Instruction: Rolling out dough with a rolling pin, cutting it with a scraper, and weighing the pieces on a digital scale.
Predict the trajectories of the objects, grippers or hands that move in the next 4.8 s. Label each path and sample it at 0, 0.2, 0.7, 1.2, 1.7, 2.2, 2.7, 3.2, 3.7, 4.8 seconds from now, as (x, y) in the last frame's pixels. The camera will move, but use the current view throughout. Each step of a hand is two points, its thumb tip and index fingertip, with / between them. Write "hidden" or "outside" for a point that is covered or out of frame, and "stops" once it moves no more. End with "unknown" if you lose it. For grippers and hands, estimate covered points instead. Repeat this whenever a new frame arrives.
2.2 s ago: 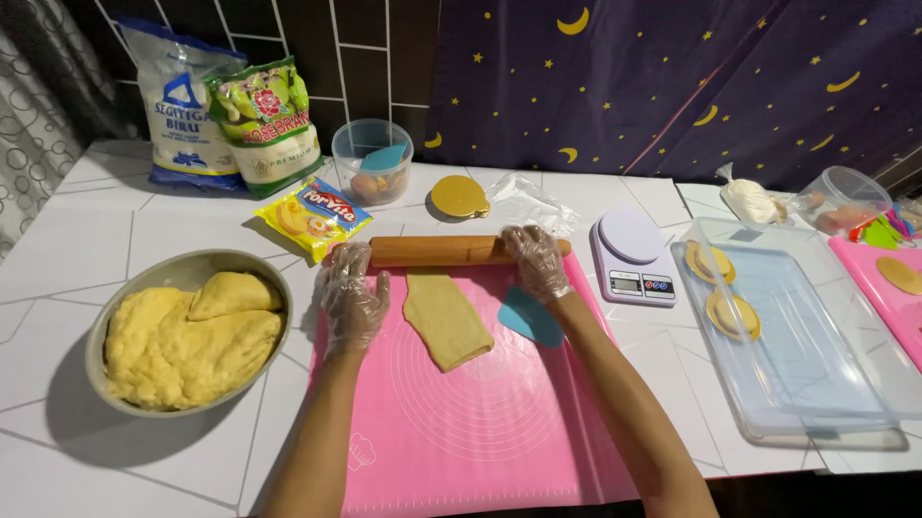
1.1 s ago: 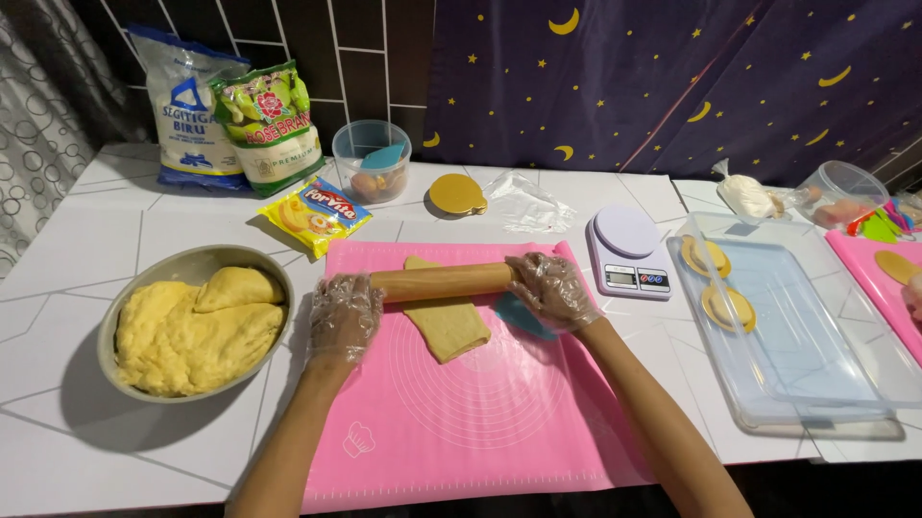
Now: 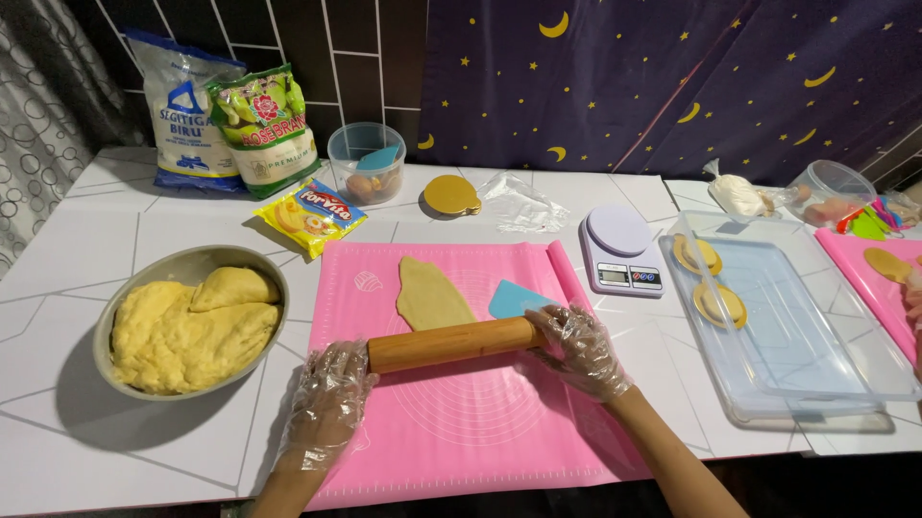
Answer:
wooden rolling pin: (452, 344) (456, 350) (458, 350) (449, 314) (450, 326) (454, 345) (456, 339) (451, 320) (455, 354) (452, 346)
left hand: (372, 373)/(358, 341) (347, 391)/(357, 354) (332, 371)/(352, 343) (338, 340)/(353, 306) (328, 360)/(349, 323) (330, 378)/(349, 343) (327, 399)/(346, 365) (333, 354)/(353, 316) (332, 391)/(350, 356) (325, 387)/(333, 350)
right hand: (522, 349)/(528, 310) (536, 350)/(532, 315) (559, 346)/(548, 323) (544, 304)/(546, 298) (559, 321)/(541, 295) (562, 336)/(544, 315) (560, 332)/(554, 323) (554, 316)/(545, 302) (568, 343)/(550, 323) (560, 337)/(544, 316)

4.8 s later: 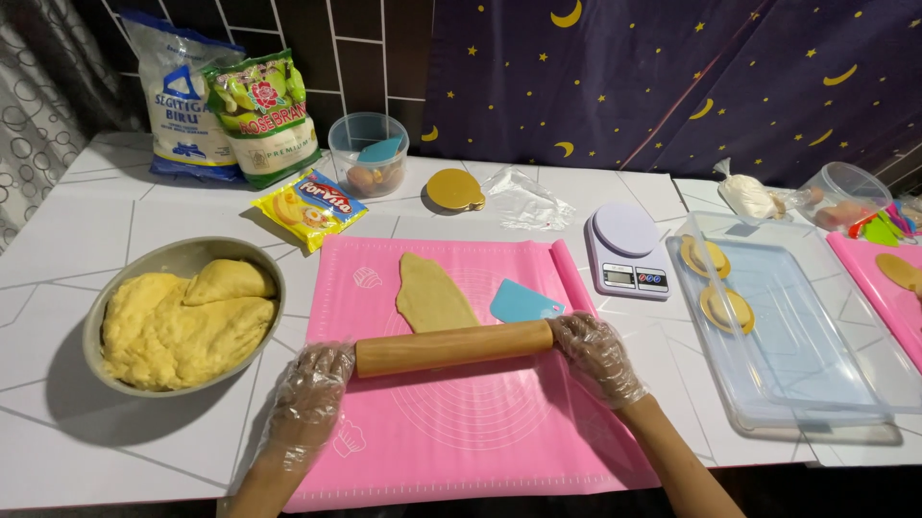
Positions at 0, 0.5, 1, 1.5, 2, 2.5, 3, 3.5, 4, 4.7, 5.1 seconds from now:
wooden rolling pin: (454, 347) (454, 333) (447, 322) (456, 371) (450, 316) (456, 372) (449, 314) (451, 351) (453, 350) (447, 295) (445, 270)
left hand: (323, 386)/(331, 348) (321, 366)/(341, 332) (326, 356)/(342, 315) (314, 410)/(347, 368) (330, 341)/(346, 308) (328, 352)/(331, 325) (362, 323)/(339, 313) (311, 378)/(322, 347) (320, 376)/(343, 344) (341, 319)/(352, 287) (333, 284)/(344, 255)
right hand: (564, 339)/(549, 318) (568, 336)/(575, 326) (547, 317)/(543, 312) (565, 363)/(550, 342) (551, 320)/(544, 304) (561, 369)/(552, 351) (549, 322)/(549, 305) (558, 347)/(546, 326) (561, 355)/(547, 323) (544, 295)/(537, 283) (540, 273)/(536, 272)

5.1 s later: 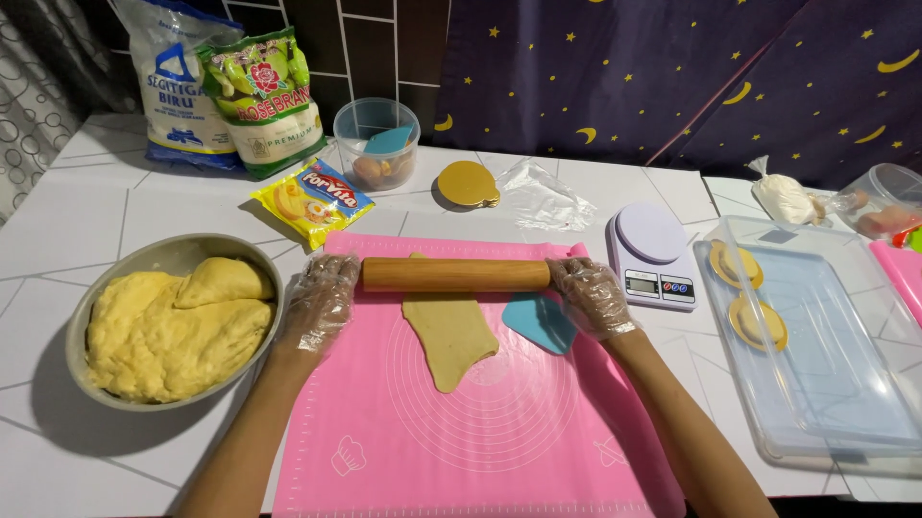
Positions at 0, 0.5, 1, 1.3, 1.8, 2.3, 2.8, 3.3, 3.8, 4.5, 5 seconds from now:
wooden rolling pin: (455, 275) (455, 260) (458, 291) (459, 314) (462, 354) (463, 368) (459, 320) (457, 276) (456, 263) (462, 327) (464, 371)
left hand: (335, 284)/(348, 254) (351, 273)/(358, 247) (344, 306)/(353, 278) (347, 323)/(356, 293) (339, 378)/(348, 348) (332, 393)/(342, 358) (330, 344)/(354, 311) (352, 290)/(359, 266) (349, 278)/(356, 254) (353, 349)/(353, 316) (332, 398)/(347, 369)
right hand: (559, 283)/(555, 281) (553, 273)/(550, 268) (564, 299)/(559, 286) (567, 324)/(558, 310) (576, 360)/(566, 337) (587, 373)/(567, 343) (562, 326)/(560, 313) (562, 277)/(554, 269) (556, 271)/(554, 274) (573, 329)/(569, 330) (579, 374)/(566, 346)

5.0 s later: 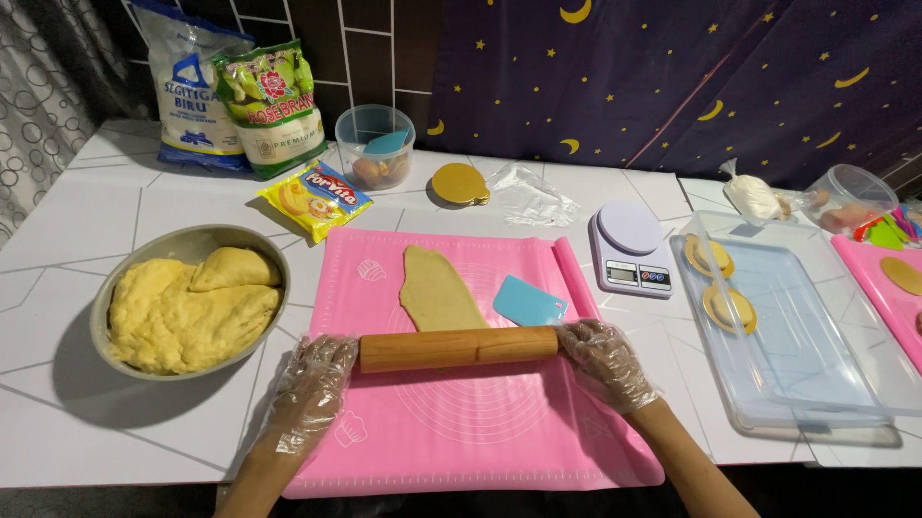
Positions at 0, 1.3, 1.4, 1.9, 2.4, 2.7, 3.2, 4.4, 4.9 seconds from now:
wooden rolling pin: (458, 348) (449, 255) (450, 262) (455, 297) (458, 343) (459, 347) (453, 276) (457, 316) (455, 331)
left hand: (335, 377)/(349, 348) (350, 277)/(356, 253) (351, 285)/(358, 258) (344, 307)/(352, 278) (333, 368)/(350, 336) (329, 362)/(353, 330) (351, 285)/(354, 277) (349, 313)/(349, 294) (351, 322)/(358, 295)
right hand: (564, 350)/(551, 324) (544, 264)/(543, 261) (548, 270)/(544, 265) (554, 301)/(547, 296) (566, 348)/(550, 321) (571, 354)/(554, 326) (549, 284)/(539, 266) (563, 328)/(551, 318) (557, 367)/(554, 352)

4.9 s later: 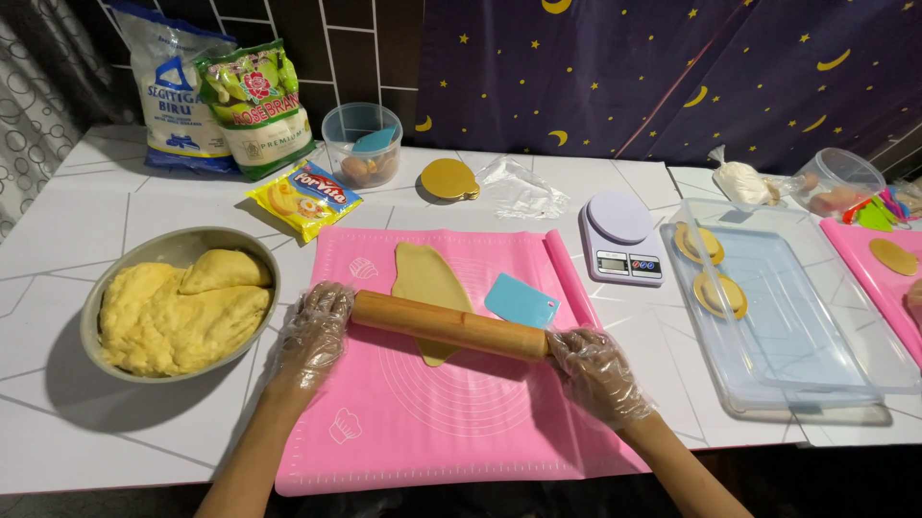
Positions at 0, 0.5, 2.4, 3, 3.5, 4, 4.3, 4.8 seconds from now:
wooden rolling pin: (448, 325) (442, 351) (429, 290) (440, 347) (441, 381) (441, 294) (440, 308) (443, 348)
left hand: (344, 320)/(351, 292) (317, 361)/(334, 324) (325, 308)/(333, 283) (316, 384)/(331, 345) (306, 404)/(331, 366) (330, 327)/(338, 306) (325, 322)/(336, 297) (319, 366)/(334, 335)
right hand: (550, 357)/(547, 342) (552, 362)/(544, 342) (525, 287)/(527, 276) (547, 346)/(536, 326) (550, 380)/(543, 357) (535, 301)/(542, 297) (531, 308)/(532, 296) (548, 349)/(540, 325)

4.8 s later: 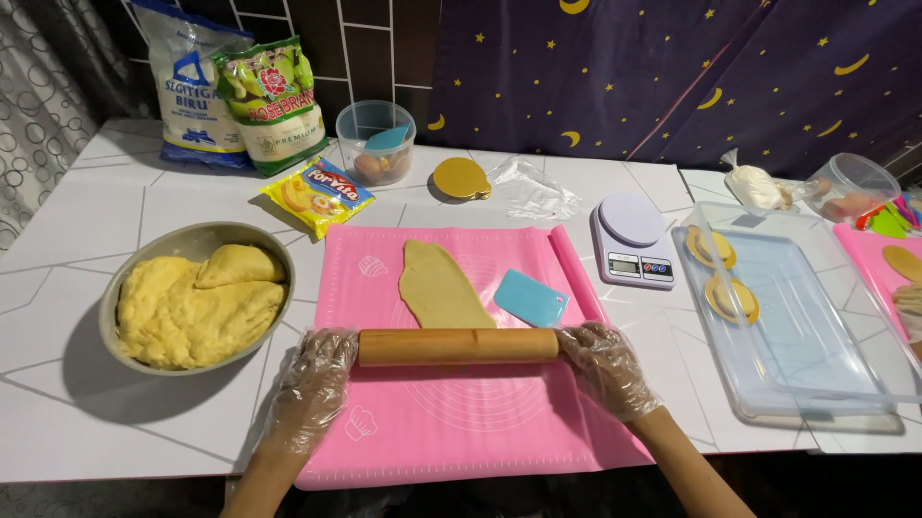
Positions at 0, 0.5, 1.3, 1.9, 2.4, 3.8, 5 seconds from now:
wooden rolling pin: (457, 347) (468, 304) (450, 216) (452, 223) stops
blue plastic dough scraper: (530, 299) (530, 299) (530, 299) (524, 292) (519, 291) (445, 291) (514, 257)
left hand: (334, 362)/(349, 332) (356, 330)/(359, 305) (362, 232)/(371, 204) (377, 258)/(387, 223) (383, 268)/(395, 236) (388, 274)/(399, 243) (390, 271)/(399, 240)
right hand: (561, 350)/(553, 327) (564, 301)/(570, 298) (534, 215)/(533, 204) (529, 326)/(536, 284) (521, 294)/(529, 283) (485, 287)/(485, 280) (543, 264)/(547, 264)

